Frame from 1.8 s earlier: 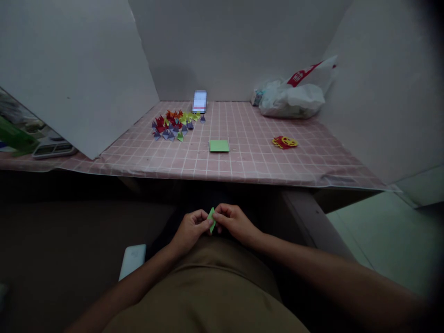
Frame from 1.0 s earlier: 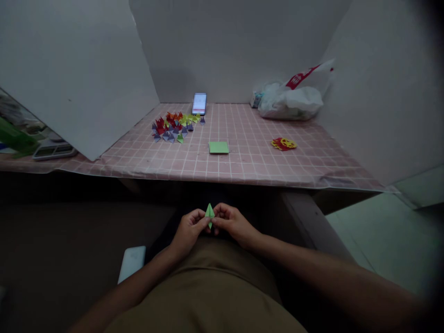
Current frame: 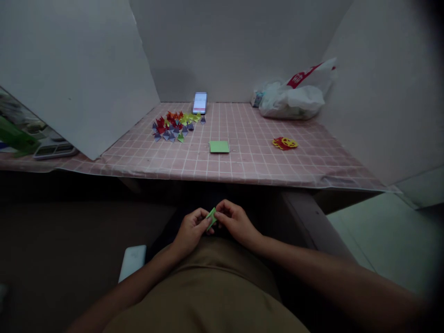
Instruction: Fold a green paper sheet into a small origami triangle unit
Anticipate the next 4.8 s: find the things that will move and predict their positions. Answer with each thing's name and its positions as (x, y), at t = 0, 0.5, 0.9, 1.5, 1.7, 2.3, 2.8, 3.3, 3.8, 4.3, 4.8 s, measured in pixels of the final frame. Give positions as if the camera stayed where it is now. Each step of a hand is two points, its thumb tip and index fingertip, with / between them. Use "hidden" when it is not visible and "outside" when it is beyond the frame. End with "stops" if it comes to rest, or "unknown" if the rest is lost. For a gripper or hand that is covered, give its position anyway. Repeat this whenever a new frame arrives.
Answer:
folded green origami paper: (212, 217) (210, 217) (210, 216) (211, 213) (212, 206) (214, 190) (216, 192) stops
left hand: (213, 218)/(212, 222) (210, 219)/(209, 223) (211, 221)/(211, 223) (213, 217)/(211, 219) (215, 211)/(213, 215) (218, 193)/(216, 196) (217, 196)/(219, 197) stops
right hand: (214, 214)/(216, 216) (219, 215)/(219, 221) (218, 214)/(218, 219) (218, 210)/(218, 214) (220, 206)/(220, 212) (224, 188)/(221, 193) (222, 190)/(220, 195) stops

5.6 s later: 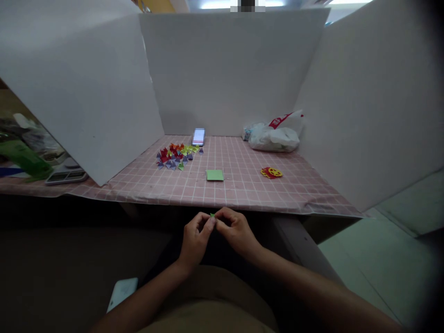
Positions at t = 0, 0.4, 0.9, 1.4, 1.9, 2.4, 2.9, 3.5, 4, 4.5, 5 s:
folded green origami paper: (212, 216) (212, 219) (213, 222) (214, 224) (216, 229) (215, 227) (216, 228) (213, 231) (211, 232) (211, 236) (211, 236)

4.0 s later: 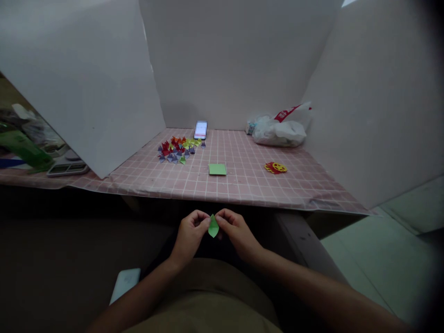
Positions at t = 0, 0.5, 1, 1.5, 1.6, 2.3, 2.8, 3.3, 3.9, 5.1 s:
folded green origami paper: (213, 227) (213, 230) (213, 230) (211, 229) (210, 230) (212, 230) (213, 236) (212, 238) (213, 219) (215, 215)
left hand: (212, 218)/(211, 222) (213, 219)/(211, 224) (215, 221)/(212, 224) (212, 220)/(210, 222) (212, 220)/(210, 223) (214, 220)/(212, 222) (216, 225)/(215, 229) (217, 228)/(216, 230) (218, 223)/(214, 215) (211, 219)/(210, 222)
right hand: (215, 216)/(217, 224) (213, 219)/(215, 222) (213, 220)/(216, 224) (212, 223)/(215, 222) (212, 223)/(215, 221) (213, 222)/(217, 224) (214, 222)/(217, 226) (213, 223)/(216, 227) (222, 212)/(224, 217) (222, 213)/(224, 217)

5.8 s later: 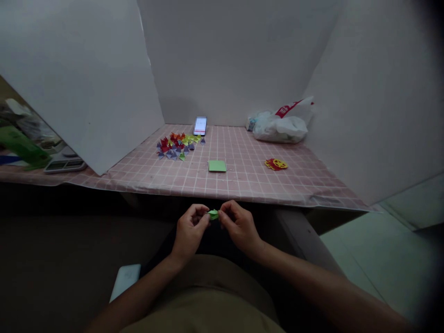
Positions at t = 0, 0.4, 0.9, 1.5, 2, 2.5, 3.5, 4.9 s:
folded green origami paper: (214, 215) (214, 216) (212, 210) (210, 212) (209, 215) (209, 223) (208, 228) (208, 231)
left hand: (210, 215)/(209, 211) (208, 217)/(210, 219) (215, 214)/(212, 213) (211, 213)/(207, 212) (209, 214)/(202, 209) (209, 219)/(207, 217) (210, 219)/(208, 218) (210, 219)/(208, 223)
right hand: (220, 212)/(221, 216) (219, 212)/(222, 217) (221, 208)/(223, 213) (218, 214)/(219, 219) (216, 216)/(217, 220) (211, 219)/(213, 221) (208, 222)/(213, 223) (209, 221)/(211, 224)

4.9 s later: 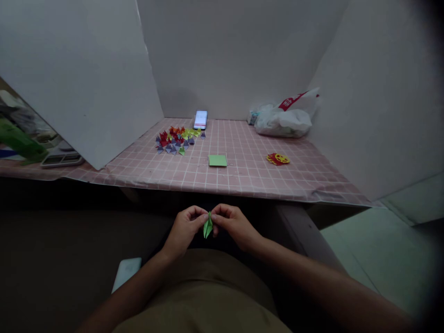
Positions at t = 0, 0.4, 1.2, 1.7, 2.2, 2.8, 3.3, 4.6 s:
folded green origami paper: (208, 226) (209, 227) (211, 232) (213, 226) (213, 223) (216, 218) (217, 217) (216, 221)
right hand: (209, 216)/(212, 219) (209, 216)/(213, 220) (211, 216)/(215, 221) (215, 212)/(218, 218) (217, 210)/(219, 215) stops

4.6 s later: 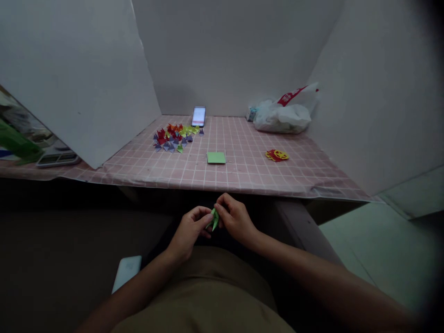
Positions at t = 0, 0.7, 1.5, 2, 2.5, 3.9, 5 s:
folded green origami paper: (215, 218) (212, 222) (207, 216) (208, 217) (207, 219) (208, 220) (210, 231)
left hand: (215, 214)/(214, 215) (213, 216)/(212, 219) (208, 213)/(207, 215) (208, 214)/(207, 215) (209, 214)/(206, 218) (209, 214)/(210, 218) (215, 223)/(212, 226)
right hand: (215, 206)/(218, 210) (213, 208)/(216, 213) (209, 213)/(213, 213) (209, 216)/(213, 215) (209, 217)/(212, 219) (208, 214)/(213, 217) (209, 219)/(212, 222)

